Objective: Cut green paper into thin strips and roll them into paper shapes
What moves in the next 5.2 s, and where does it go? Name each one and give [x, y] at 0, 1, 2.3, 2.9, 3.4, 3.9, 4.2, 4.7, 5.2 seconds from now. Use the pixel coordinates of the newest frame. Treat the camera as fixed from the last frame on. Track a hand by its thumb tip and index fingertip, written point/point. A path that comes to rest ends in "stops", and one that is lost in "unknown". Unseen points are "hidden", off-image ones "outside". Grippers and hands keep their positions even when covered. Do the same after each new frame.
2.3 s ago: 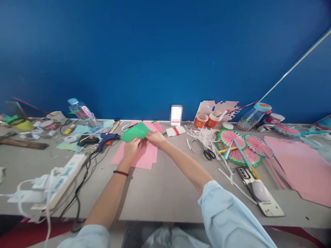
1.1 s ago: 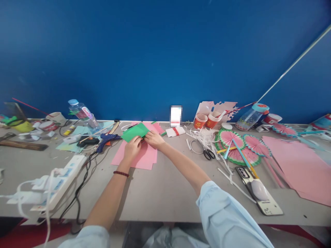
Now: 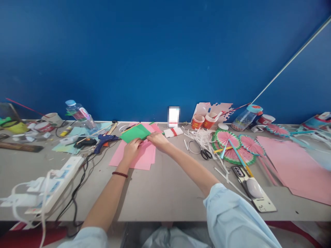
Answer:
green-topped pack of colored paper: [143, 134] [146, 134] [145, 136] [147, 137] [147, 136] [148, 141] stops
small pink paper square: hidden hidden [145, 139] [144, 146] [169, 164] [178, 165] stops
left hand: [141, 143]/[144, 142] [141, 145]/[144, 143] [141, 144]/[142, 139] [140, 147]/[144, 142] [135, 145]/[141, 140] [147, 156]/[145, 138] [148, 155]/[146, 140] [149, 151]/[148, 140] [148, 149]/[148, 145]
right hand: [150, 139]/[149, 141] [149, 142]/[148, 143] [151, 132]/[151, 134] [150, 143]/[148, 146] [179, 179]/[174, 178] [181, 174]/[183, 176] [170, 156]/[168, 156] [161, 143]/[156, 145] [161, 143]/[156, 143]

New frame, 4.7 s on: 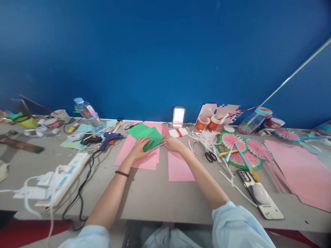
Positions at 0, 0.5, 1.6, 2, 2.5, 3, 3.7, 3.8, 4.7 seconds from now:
right hand: [165, 143]/[160, 144] [165, 143]/[160, 143] [163, 144]/[159, 144] [162, 145]/[158, 146] [163, 144]/[158, 145] [162, 144]/[158, 145] [156, 143]/[156, 144] stops

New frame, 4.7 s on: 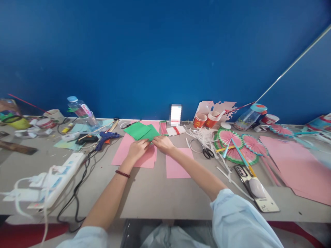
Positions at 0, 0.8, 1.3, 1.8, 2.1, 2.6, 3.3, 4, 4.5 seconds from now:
small pink paper square: [179, 163] [179, 163] [179, 163] [179, 163] [179, 163] [179, 163] [179, 163] [179, 163] [176, 156]
light green paper sheet: hidden [152, 143] [162, 136] [211, 109] [262, 81] [262, 81] [286, 83] [258, 82] [202, 110]
left hand: [147, 144]/[150, 144] [150, 147]/[152, 143] [147, 145]/[152, 142] [194, 179]/[200, 168] [228, 197]/[228, 186] [223, 196]/[227, 198] [201, 145]/[201, 153] [192, 148]/[192, 152] [178, 162]/[178, 152]
right hand: [155, 143]/[154, 144] [160, 140]/[158, 142] [173, 130]/[171, 131] unknown

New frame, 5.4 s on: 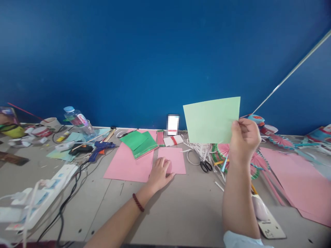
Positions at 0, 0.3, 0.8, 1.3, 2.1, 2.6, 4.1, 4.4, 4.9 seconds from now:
light green paper sheet: [212, 121] [208, 122] [174, 152] [170, 150] [168, 149] [167, 149] [167, 153] [159, 147] [155, 150]
black-handled scissors: [204, 164] [204, 164] hidden hidden [203, 164] [192, 159] [184, 163] [184, 164] [182, 165]
left hand: [173, 173]/[172, 162] [174, 172]/[173, 160] [172, 169]/[178, 169] [167, 159]/[168, 163] [166, 158]/[167, 163] [163, 157]/[165, 162] [170, 162]/[173, 171] [167, 155]/[171, 164] [165, 157]/[166, 161]
right hand: [234, 122]/[237, 121] [230, 122]/[232, 121] [187, 145]/[188, 146] [196, 155]/[196, 154] [205, 166]/[207, 168] [187, 160]/[191, 161] [178, 167]/[181, 166] [179, 166]/[181, 166] [181, 166]/[178, 170]

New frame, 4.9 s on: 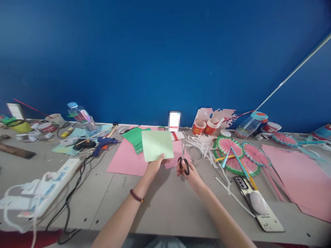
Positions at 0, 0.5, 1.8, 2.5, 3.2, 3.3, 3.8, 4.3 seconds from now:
black-handled scissors: [183, 161] [180, 162] [175, 165] stops
right hand: [182, 161]/[179, 166] [177, 162]/[177, 167] [172, 167]/[173, 171] stops

